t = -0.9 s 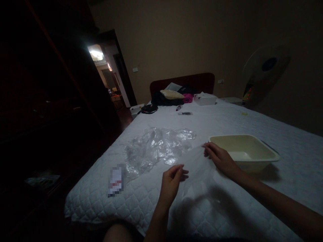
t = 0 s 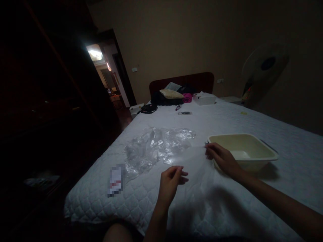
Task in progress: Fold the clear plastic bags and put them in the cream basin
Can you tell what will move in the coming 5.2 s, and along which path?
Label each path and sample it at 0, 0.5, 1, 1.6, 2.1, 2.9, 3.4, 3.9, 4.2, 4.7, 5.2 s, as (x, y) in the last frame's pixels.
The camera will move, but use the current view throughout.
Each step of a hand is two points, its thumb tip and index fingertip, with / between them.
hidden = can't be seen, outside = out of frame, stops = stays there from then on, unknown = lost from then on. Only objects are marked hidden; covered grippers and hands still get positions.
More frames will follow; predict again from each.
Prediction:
clear plastic bag: (197, 182) (198, 196) (197, 197) (196, 197) (197, 196) (197, 196) (198, 193) (200, 185) (200, 184) (200, 183) (199, 181)
left hand: (182, 166)/(184, 169) (182, 163)/(182, 167) (180, 166)/(180, 172) (181, 169)/(178, 176) (178, 174)/(179, 168) (177, 179)/(181, 172) (183, 184)/(187, 180) (182, 183)/(186, 178) (180, 184)/(184, 183) (180, 186)/(185, 184) (178, 188)/(184, 180)
right hand: (207, 149)/(205, 149) (200, 155)/(201, 157) (197, 161)/(196, 162) (197, 168)/(193, 163) (198, 180)/(194, 170) (202, 178)/(200, 177) (200, 172)/(197, 170) (184, 207)/(185, 208) (186, 204)/(186, 206) (189, 202)/(187, 204) (188, 184)/(187, 186)

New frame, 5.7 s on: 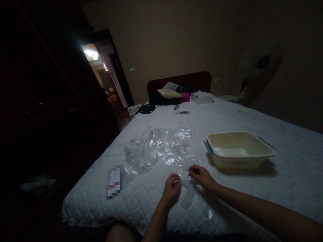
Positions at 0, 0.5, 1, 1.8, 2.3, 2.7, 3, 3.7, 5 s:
left hand: (180, 182)/(182, 180) (179, 180)/(181, 182) (179, 183)/(181, 180) (179, 185)/(180, 184) (179, 184)/(180, 180) (182, 187)/(186, 183) (182, 187)/(185, 179) (185, 188)/(187, 182) (186, 189)/(188, 184)
right hand: (189, 172)/(189, 172) (188, 175)/(188, 175) (190, 178)/(188, 175) (190, 181)/(186, 180) (190, 183)/(188, 184) (190, 180)/(189, 179) (194, 178)/(190, 172) (193, 195)/(190, 195) (193, 175)/(189, 171)

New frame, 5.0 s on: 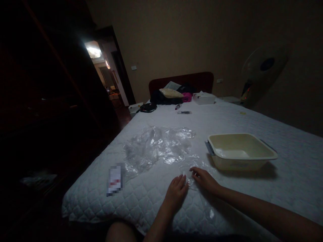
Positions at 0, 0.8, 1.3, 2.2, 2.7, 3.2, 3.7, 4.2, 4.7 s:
clear plastic bag: (197, 186) (196, 186) (198, 186) (200, 180) (200, 180) (198, 176) (192, 171) stops
left hand: (186, 189)/(189, 184) (186, 189)/(190, 183) (188, 193)/(192, 188) (191, 191)/(196, 185) (191, 191)/(196, 186) (197, 200)/(198, 190) stops
right hand: (194, 176)/(190, 171) (194, 177)/(192, 178) (194, 177)/(192, 178) (215, 216)/(207, 213) (210, 210)/(206, 210) (207, 198)/(202, 197) (197, 176)/(196, 178) (197, 178)/(195, 174) (198, 172)/(196, 172)

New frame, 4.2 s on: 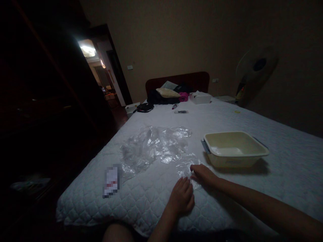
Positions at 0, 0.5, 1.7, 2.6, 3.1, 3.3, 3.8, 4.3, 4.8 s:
left hand: (192, 198)/(194, 186) (193, 198)/(194, 187) (202, 201)/(204, 188) stops
right hand: (193, 177)/(192, 173) (194, 171)/(192, 170) (210, 177)/(206, 178) (200, 175)/(199, 176) (200, 178)/(200, 179) (200, 178)/(200, 179) (199, 178)/(199, 179) (213, 171)/(208, 167) (218, 173)/(222, 178)

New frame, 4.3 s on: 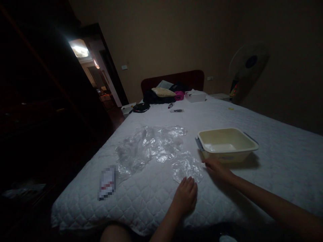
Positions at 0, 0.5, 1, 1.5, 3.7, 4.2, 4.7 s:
clear plastic bag: (187, 168) (187, 168) (186, 168) (184, 169) (188, 171) (186, 178) (185, 177)
left hand: (196, 196)/(198, 185) (197, 195)/(199, 185) (197, 197)/(198, 184) (196, 196)/(197, 185) (176, 176)/(173, 182) unknown
right hand: (206, 167)/(202, 164) (211, 169)/(215, 174) (204, 164)/(208, 168) (190, 160)/(194, 165) (202, 178)/(208, 182) (205, 185)/(213, 189) (196, 167)/(202, 171)

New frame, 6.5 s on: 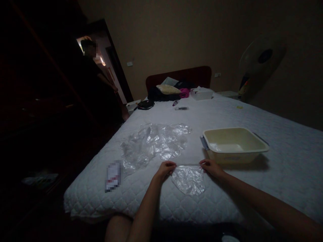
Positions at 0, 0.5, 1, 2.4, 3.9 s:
left hand: (177, 167)/(176, 166) (175, 168)/(175, 166) (174, 169)/(175, 167) (174, 180)/(172, 177) (179, 177)/(175, 176)
right hand: (200, 166)/(200, 165) (200, 165)/(199, 166) (203, 166)/(199, 166) (202, 174)/(209, 180) (199, 173)/(201, 173)

